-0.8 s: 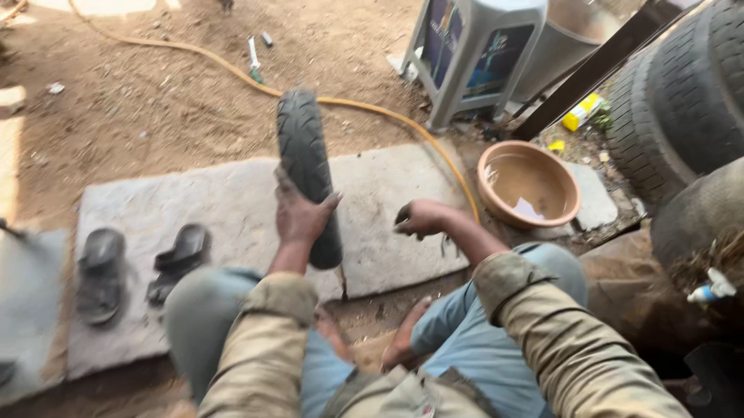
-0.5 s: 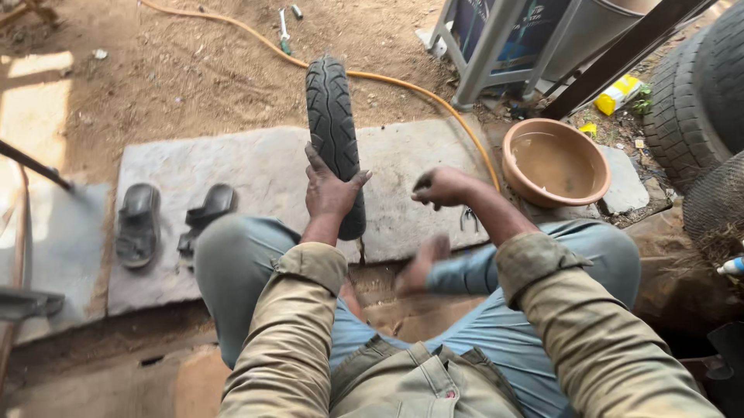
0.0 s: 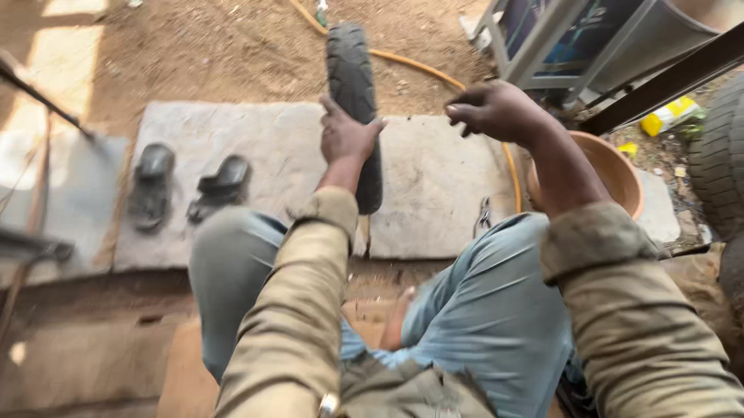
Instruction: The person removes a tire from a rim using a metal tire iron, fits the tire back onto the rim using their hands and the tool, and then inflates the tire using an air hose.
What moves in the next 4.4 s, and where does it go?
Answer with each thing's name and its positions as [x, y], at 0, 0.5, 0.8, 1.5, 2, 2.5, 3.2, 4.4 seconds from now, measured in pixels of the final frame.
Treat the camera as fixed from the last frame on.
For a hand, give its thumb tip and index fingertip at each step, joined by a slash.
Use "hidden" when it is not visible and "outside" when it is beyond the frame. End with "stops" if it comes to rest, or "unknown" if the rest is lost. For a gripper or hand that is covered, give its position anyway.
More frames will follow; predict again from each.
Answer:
black scooter tire on silver rim: [353, 116] [351, 77] [355, 54] [361, 55] [379, 50] [341, 61] [339, 53] [325, 58]
orange air hose: [413, 64] [413, 64] [413, 64] [413, 64] [526, 56] outside outside [101, 124]
left hand: [383, 124]/[314, 97] [376, 82]/[312, 41] [381, 82]/[319, 39] [377, 94]/[320, 51] [377, 92]/[335, 40] [370, 91]/[315, 34] [378, 98]/[325, 43] [354, 46]/[283, 18]
right hand: [452, 114]/[451, 110] [546, 272]/[554, 277] [524, 222]/[533, 228] [489, 224]/[500, 230] [508, 235]/[519, 241] [501, 111]/[499, 115] [255, 159]/[249, 158] [361, 145]/[372, 102]

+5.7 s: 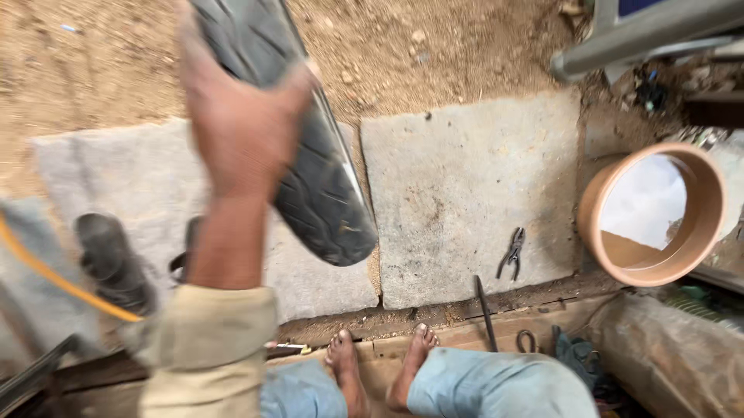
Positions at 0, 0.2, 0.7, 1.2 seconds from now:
black scooter tire on silver rim: [291, 128] [291, 100] [262, 84] outside
metal bar tool with three rods: hidden hidden [640, 382] [529, 265]
left hand: [304, 75]/[188, 17] [329, 99]/[209, 43] [281, 13]/outside outside
right hand: [496, 317]/[504, 304] [525, 349]/[533, 333] [652, 406]/[655, 378] [528, 286]/[533, 271]

